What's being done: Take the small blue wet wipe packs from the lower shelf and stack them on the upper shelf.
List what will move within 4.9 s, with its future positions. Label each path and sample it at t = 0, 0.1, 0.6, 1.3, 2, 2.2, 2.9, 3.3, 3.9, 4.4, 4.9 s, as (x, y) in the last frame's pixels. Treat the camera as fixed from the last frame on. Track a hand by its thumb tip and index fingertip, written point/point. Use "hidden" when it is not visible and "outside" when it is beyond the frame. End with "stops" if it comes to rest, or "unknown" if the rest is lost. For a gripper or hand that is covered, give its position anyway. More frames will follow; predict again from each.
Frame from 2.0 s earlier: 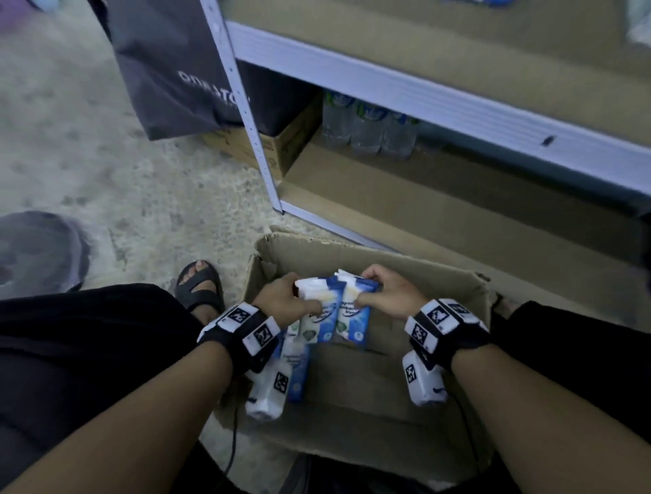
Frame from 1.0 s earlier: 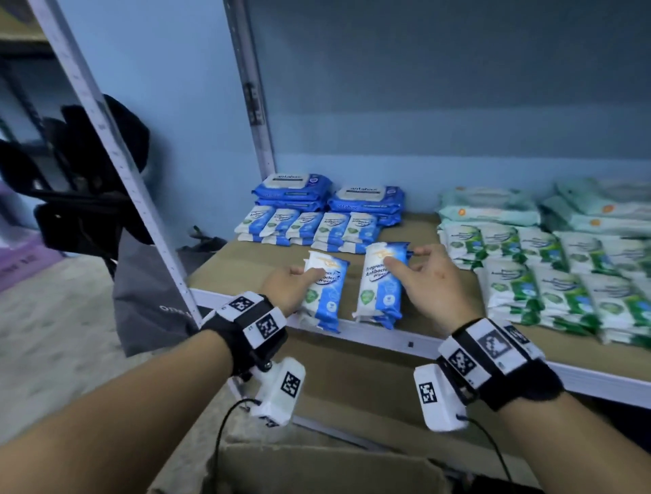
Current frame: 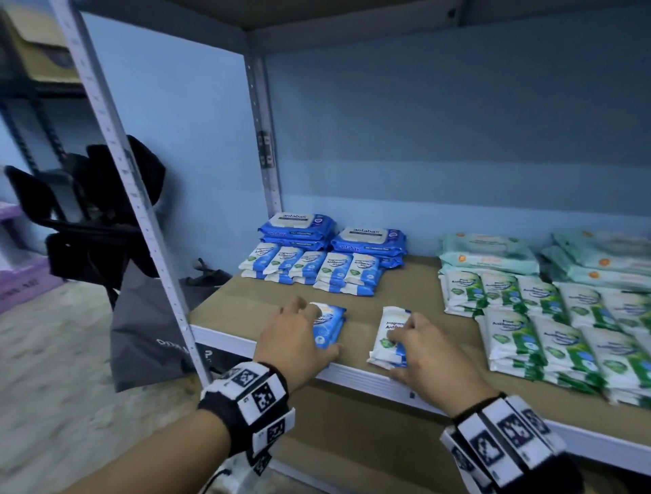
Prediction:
small blue wet wipe packs: (327, 325) (326, 326) (295, 310) (243, 288) (247, 283) (242, 284) (242, 284) (242, 284) hidden hidden hidden
small blue wet wipe packs: (392, 337) (392, 336) (394, 321) (392, 288) (391, 279) (395, 276) (395, 276) (395, 276) hidden hidden hidden
left hand: (342, 342)/(318, 311) (340, 346)/(323, 314) (289, 335)/(289, 311) (235, 303)/(234, 282) (251, 297)/(238, 264) (246, 308)/(247, 280) (207, 451)/(207, 420) outside outside outside outside
right hand: (384, 369)/(386, 339) (388, 363)/(388, 339) (391, 339)/(392, 333) (393, 299)/(397, 299) (381, 298)/(381, 283) (364, 317)/(364, 302) (272, 463)/(271, 439) outside outside outside outside

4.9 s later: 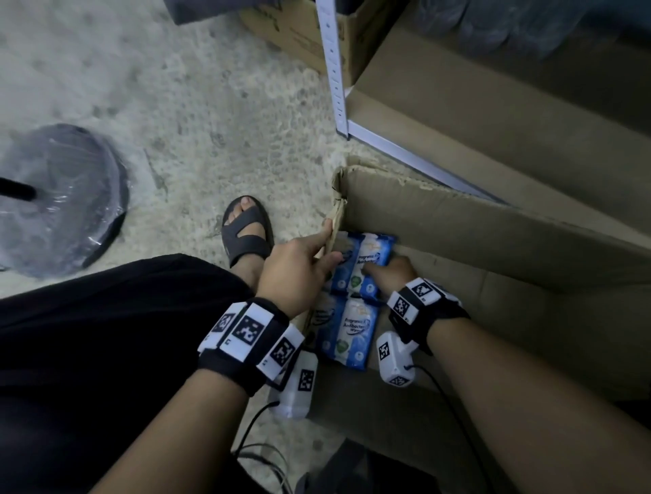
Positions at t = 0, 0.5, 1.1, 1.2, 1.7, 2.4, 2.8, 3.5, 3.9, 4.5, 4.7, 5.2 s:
small blue wet wipe packs: (343, 262) (343, 262) (348, 250) (346, 250) (340, 255) (347, 254) (352, 257) (383, 263) (414, 274) (424, 302) (421, 300) (418, 301)
small blue wet wipe packs: (370, 266) (424, 287) (472, 317) (472, 318) (472, 315) (471, 311) (470, 310) (464, 312) (463, 312) (466, 317) (467, 318) (475, 310)
left hand: (337, 252)/(334, 217) (334, 255)/(314, 218) (393, 273)/(361, 251) (384, 269)/(352, 255) (348, 268)/(333, 262) (358, 270)/(340, 260) (372, 273)/(354, 240) (396, 278)/(373, 252) (425, 288)/(405, 266) (441, 308)/(428, 294) (438, 304)/(419, 288) (435, 306)/(418, 291)
right hand: (362, 268)/(371, 270) (413, 291)/(430, 284) (460, 324)/(474, 312) (462, 326)/(478, 313) (467, 318)/(478, 304) (464, 319)/(479, 302) (476, 312)/(487, 300) (463, 309)/(488, 299) (465, 318)/(481, 306) (450, 325)/(480, 305) (459, 321)/(477, 306) (467, 311)/(473, 301)

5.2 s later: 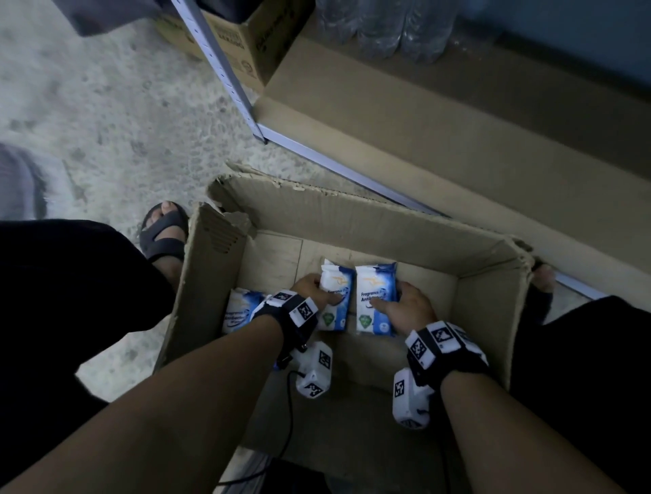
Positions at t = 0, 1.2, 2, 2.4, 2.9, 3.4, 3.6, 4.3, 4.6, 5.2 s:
small blue wet wipe packs: (335, 295) (377, 27) outside outside outside outside outside outside outside outside
small blue wet wipe packs: (376, 298) outside outside outside outside outside outside outside outside outside
left hand: (342, 298)/(330, 286) outside outside outside unknown
right hand: (371, 300)/(380, 291) outside unknown

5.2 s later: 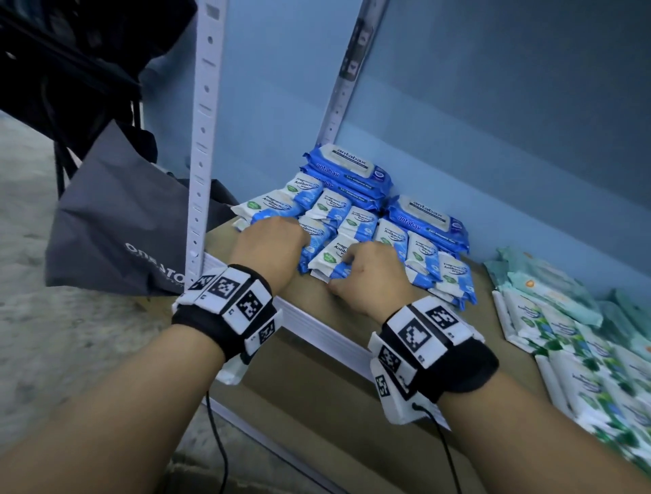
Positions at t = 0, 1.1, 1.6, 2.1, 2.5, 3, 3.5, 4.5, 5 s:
small blue wet wipe packs: (267, 208) (280, 213) (278, 213) (273, 220) stops
left hand: (285, 249)/(301, 242) (280, 227)/(264, 218) (289, 231)/(272, 223) (274, 333)/(276, 310) outside/(192, 474) outside outside outside outside
right hand: (330, 282)/(348, 269) (298, 270)/(334, 243) (293, 264)/(334, 241) (333, 354)/(342, 322) outside outside outside outside outside

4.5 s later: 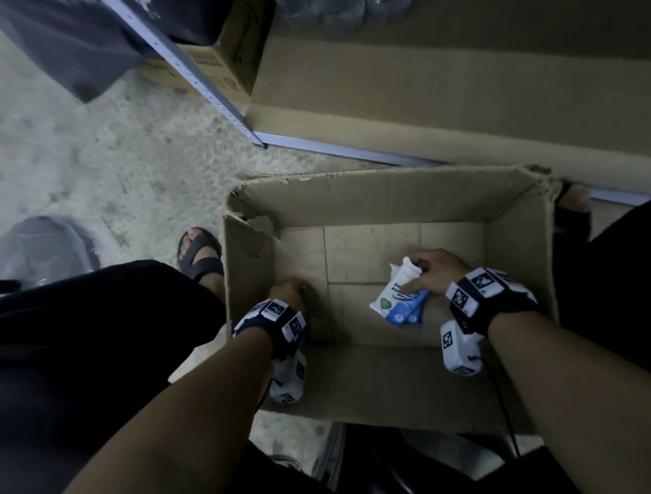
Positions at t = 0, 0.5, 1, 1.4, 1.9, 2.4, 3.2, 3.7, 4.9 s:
small blue wet wipe packs: (296, 324) (302, 328) (320, 295) (328, 199) hidden outside hidden hidden hidden
small blue wet wipe packs: (401, 294) (399, 300) (396, 296) (506, 172) hidden hidden hidden hidden hidden
left hand: (299, 304)/(302, 286) (297, 307)/(299, 290) (316, 284)/(310, 263) (329, 160)/(307, 123) unknown
right hand: (400, 295)/(404, 270) (403, 300)/(406, 278) (403, 282)/(403, 257) (457, 134)/(455, 38) unknown

